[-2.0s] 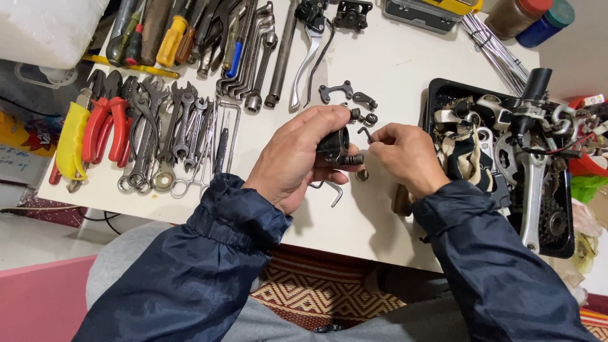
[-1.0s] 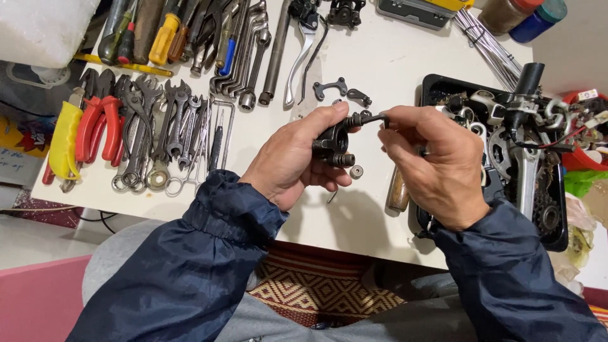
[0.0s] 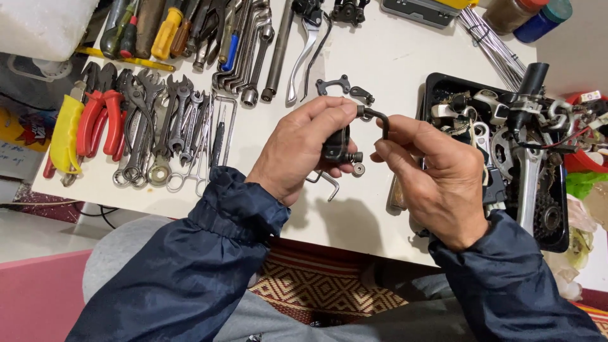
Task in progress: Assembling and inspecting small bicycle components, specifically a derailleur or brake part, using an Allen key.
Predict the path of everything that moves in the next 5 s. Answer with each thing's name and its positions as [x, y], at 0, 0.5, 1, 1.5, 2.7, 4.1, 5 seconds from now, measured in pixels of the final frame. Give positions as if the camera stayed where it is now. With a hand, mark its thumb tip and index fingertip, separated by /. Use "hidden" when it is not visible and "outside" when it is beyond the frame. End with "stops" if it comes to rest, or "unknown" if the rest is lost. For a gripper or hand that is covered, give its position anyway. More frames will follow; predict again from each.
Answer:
black brake caliper with spring bolts: [338, 142] [331, 150] [327, 154] [336, 141] [342, 145] [344, 153] [350, 160]
black Allen key: [385, 126] [382, 129] [376, 133] [378, 131] [377, 140] [380, 141] [402, 141]
left hand: [351, 109]/[360, 111] [357, 114]/[362, 132] [354, 121]/[358, 135] [334, 98]/[348, 118] [345, 103]/[342, 122] [351, 113]/[345, 134] [357, 122]/[349, 142]
right hand: [380, 147]/[382, 122] [387, 140]/[383, 127] [378, 145]/[374, 127] [367, 168]/[364, 157] [363, 171]/[356, 158] [385, 136]/[365, 150] [425, 126]/[423, 122]

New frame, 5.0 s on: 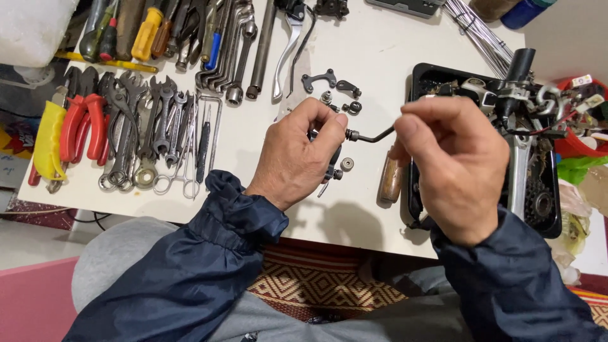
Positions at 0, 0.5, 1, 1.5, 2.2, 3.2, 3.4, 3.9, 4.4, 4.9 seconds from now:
black brake caliper with spring bolts: [335, 156] [337, 159] [333, 148] [332, 149] [337, 162] [337, 149] [336, 152] [335, 137] [339, 135] [359, 159]
black Allen key: [385, 134] [380, 138] [366, 150] [372, 145] [384, 132] [379, 145] [374, 147] [378, 144] [398, 153] [420, 146]
left hand: [341, 117]/[334, 137] [346, 121]/[338, 141] [336, 109]/[329, 128] [335, 108]/[328, 129] [345, 125]/[337, 144] [340, 110]/[333, 129] [340, 112]/[332, 131] [367, 130]/[360, 110] [374, 138]/[372, 121] [380, 125]/[366, 138]
right hand: [407, 118]/[405, 114] [382, 113]/[381, 121] [352, 181]/[345, 190] [375, 174]/[376, 180] [396, 91]/[387, 110] [388, 160]/[378, 186] [376, 168]/[364, 178] [372, 167]/[362, 153] [381, 173]/[385, 161] [397, 150]/[374, 123]

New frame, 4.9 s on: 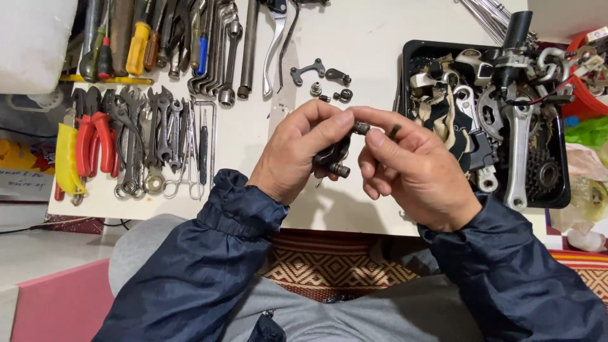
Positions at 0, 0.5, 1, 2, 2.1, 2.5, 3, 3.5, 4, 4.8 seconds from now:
black brake caliper with spring bolts: [335, 150] [330, 144] [330, 128] [335, 129] [335, 130] [334, 133] [332, 136] [344, 140] [339, 125] [330, 120]
black Allen key: [393, 132] [393, 132] [396, 133] hidden hidden hidden hidden hidden [398, 131] [382, 139]
left hand: [349, 116]/[341, 129] [352, 132]/[339, 110] [351, 133]/[351, 112] [357, 139]/[352, 116] [357, 143]/[354, 117] [358, 144]/[355, 121] [358, 144]/[355, 121] [345, 125]/[354, 103] [331, 112]/[341, 111] [328, 105]/[329, 101]
right hand: [370, 139]/[349, 113] [367, 138]/[351, 120] [365, 140]/[359, 114] [370, 139]/[363, 114] [373, 139]/[363, 116] [367, 143]/[360, 122] [369, 143]/[361, 123] [371, 135]/[360, 120] [379, 131]/[373, 107] [387, 121]/[363, 128]

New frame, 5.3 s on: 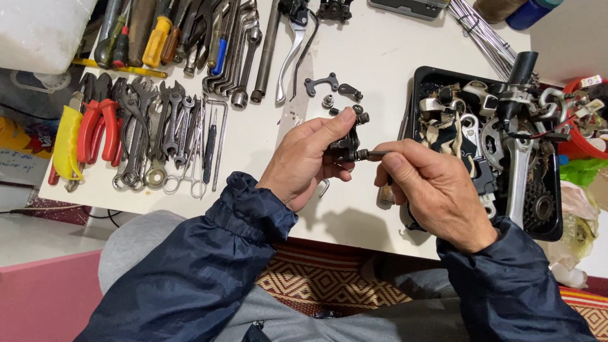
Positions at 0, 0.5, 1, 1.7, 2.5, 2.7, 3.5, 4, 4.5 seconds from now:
black brake caliper with spring bolts: [346, 140] [342, 155] [343, 163] [339, 137] [334, 132] [334, 132] [344, 140] [332, 123] [339, 135]
black Allen key: [384, 155] [378, 166] [376, 175] [379, 149] [390, 157] [389, 155] [399, 149] [389, 152] [382, 147]
left hand: [351, 113]/[354, 132] [359, 125]/[352, 148] [364, 133]/[356, 153] [353, 125]/[340, 120] [353, 122]/[339, 111] [359, 127]/[343, 118] [361, 136]/[351, 124] [351, 117]/[338, 104] [360, 131]/[347, 116]
right hand: [389, 158]/[371, 158] [385, 172]/[368, 166] [386, 182]/[373, 161] [383, 153]/[367, 148] [382, 204]/[375, 157] [384, 189]/[378, 158] [403, 117]/[391, 126] [385, 175]/[391, 143] [390, 155]/[396, 149]

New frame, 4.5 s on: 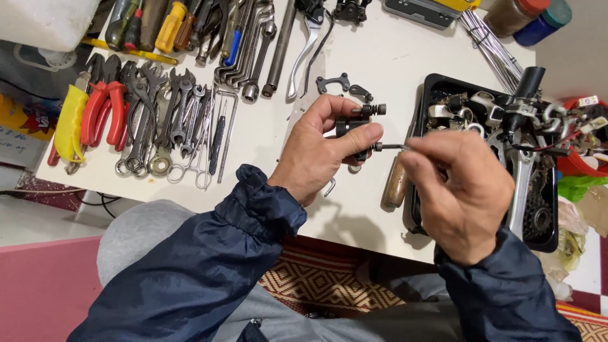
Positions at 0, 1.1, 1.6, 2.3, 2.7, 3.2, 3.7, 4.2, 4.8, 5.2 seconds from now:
black brake caliper with spring bolts: [353, 133] [349, 127] [347, 124] [355, 140] [349, 127] [347, 123] [355, 136] [349, 131] [347, 122] [352, 134]
left hand: [376, 129]/[362, 115] [370, 124]/[356, 109] [366, 120]/[351, 108] [377, 142]/[362, 127] [369, 124]/[355, 109] [369, 120]/[353, 105] [377, 135]/[360, 123] [369, 127]/[358, 111] [366, 118]/[350, 103] [371, 132]/[358, 118]
right hand: [406, 155]/[412, 149] [404, 142]/[383, 165] [393, 196]/[389, 159] [396, 120]/[400, 102] [404, 131]/[389, 136] [400, 200]/[394, 158] [403, 121]/[402, 112] [400, 124]/[391, 126] [389, 196]/[389, 198] [399, 163]/[408, 147]

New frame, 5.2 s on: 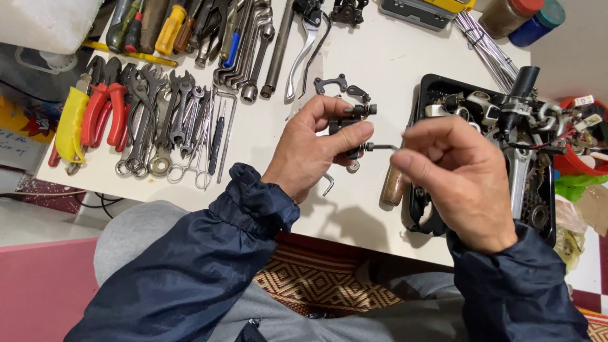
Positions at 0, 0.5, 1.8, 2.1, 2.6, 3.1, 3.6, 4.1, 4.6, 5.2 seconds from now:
black brake caliper with spring bolts: [349, 130] [349, 134] [345, 137] [347, 137] [339, 124] [347, 127] [347, 127] [355, 133] [364, 136] [363, 139]
black Allen key: [392, 147] [395, 146] [389, 147] [390, 140] [391, 140] [384, 152] [376, 163] hidden hidden hidden
left hand: [367, 128]/[354, 115] [370, 131]/[357, 121] [369, 135]/[353, 122] [371, 137]/[354, 124] [353, 110]/[346, 107] [348, 116]/[343, 106] [347, 119]/[339, 110] [356, 133]/[348, 116] [357, 119]/[358, 111] [356, 124]/[361, 112]
right hand: [394, 157]/[403, 142] [392, 112]/[389, 115] [396, 131]/[387, 136] [391, 126]/[386, 144] [390, 126]/[395, 138] [373, 152]/[376, 157] [383, 123]/[372, 138] [387, 133]/[368, 132] [394, 136]/[379, 127] [391, 141]/[380, 129]

